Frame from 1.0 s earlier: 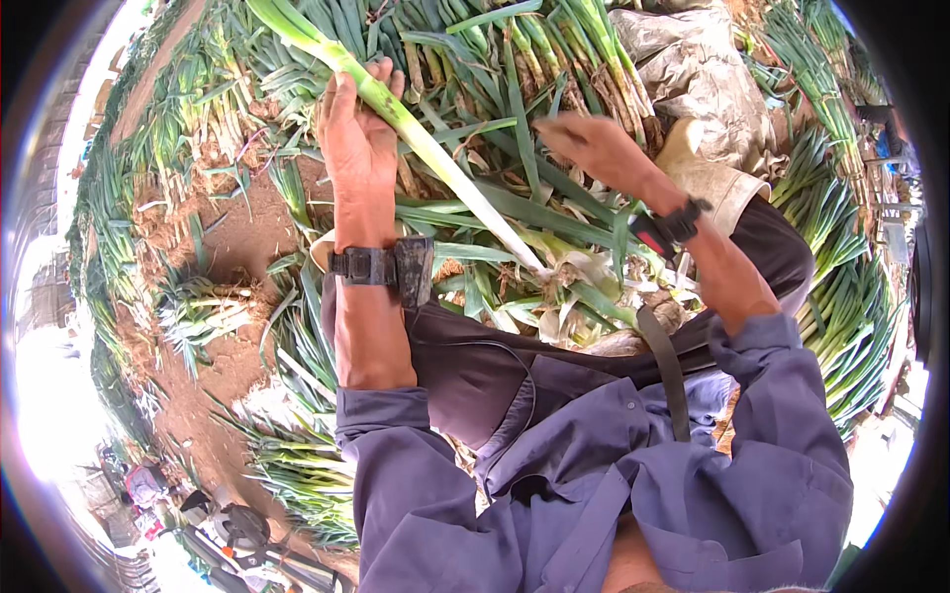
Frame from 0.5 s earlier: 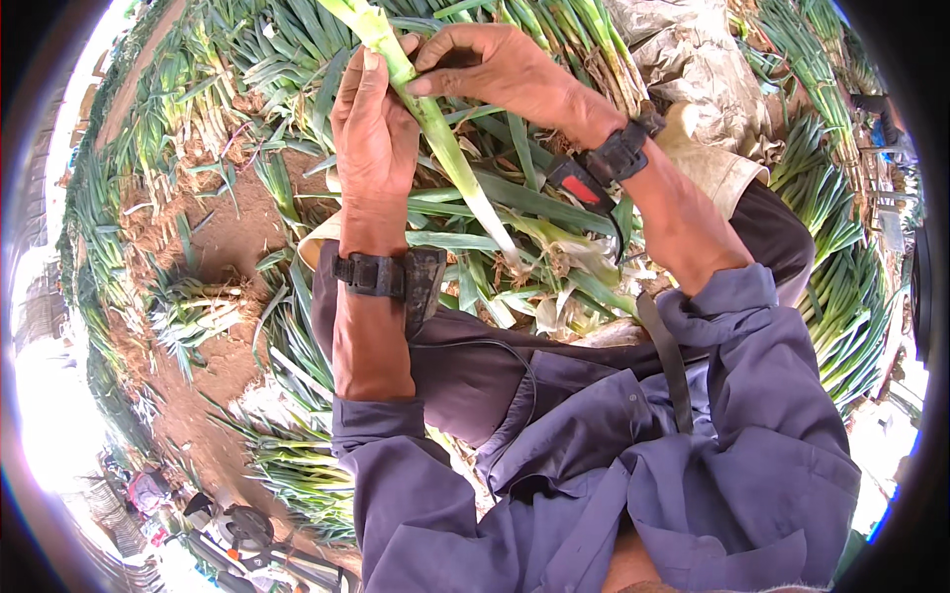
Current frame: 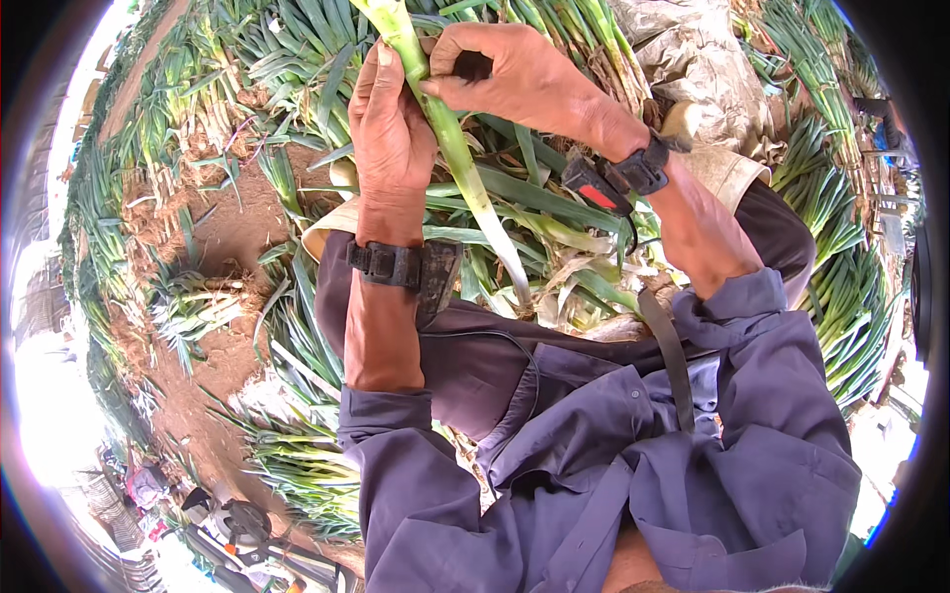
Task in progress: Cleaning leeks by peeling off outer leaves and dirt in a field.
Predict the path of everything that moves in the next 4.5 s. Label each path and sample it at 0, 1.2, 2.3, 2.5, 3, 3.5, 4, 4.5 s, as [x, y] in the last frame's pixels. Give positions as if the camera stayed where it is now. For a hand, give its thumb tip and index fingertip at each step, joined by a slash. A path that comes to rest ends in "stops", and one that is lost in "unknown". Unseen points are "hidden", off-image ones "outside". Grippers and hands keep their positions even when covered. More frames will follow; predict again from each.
long leek with white stalk and green leaves: [433, 107] [422, 74] [382, 130] [376, 136] [398, 103] [396, 101] [381, 122] [391, 116]
left hand: [379, 54]/[398, 34] [404, 51]/[392, 25] [265, 74]/[278, 67] [254, 85]/[266, 78] [304, 65]/[320, 56] [321, 63]/[319, 72] [260, 84]/[275, 57] [290, 65]/[295, 59]
right hand: [429, 98]/[441, 82] [436, 117]/[438, 103] [469, 171]/[456, 154] [573, 220]/[577, 218] [441, 138]/[443, 115] [439, 128]/[439, 115] [532, 120]/[532, 131] [455, 165]/[458, 141]

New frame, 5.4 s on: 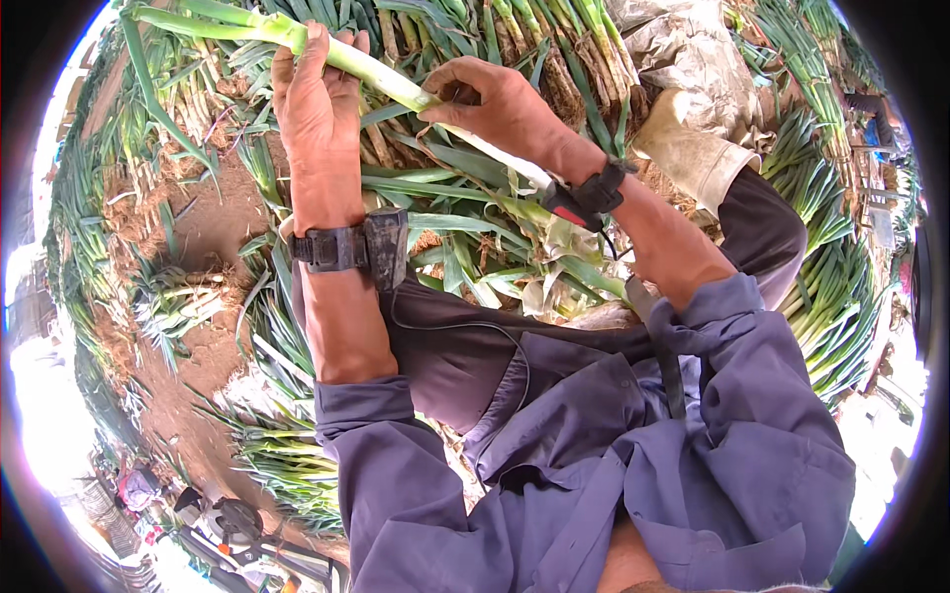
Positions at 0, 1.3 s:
long leek with white stalk and green leaves: [393, 85] [317, 111]
left hand: [319, 32]/[304, 31] [208, 100]/[230, 89]
right hand: [430, 116]/[434, 90] [521, 178]/[519, 156]

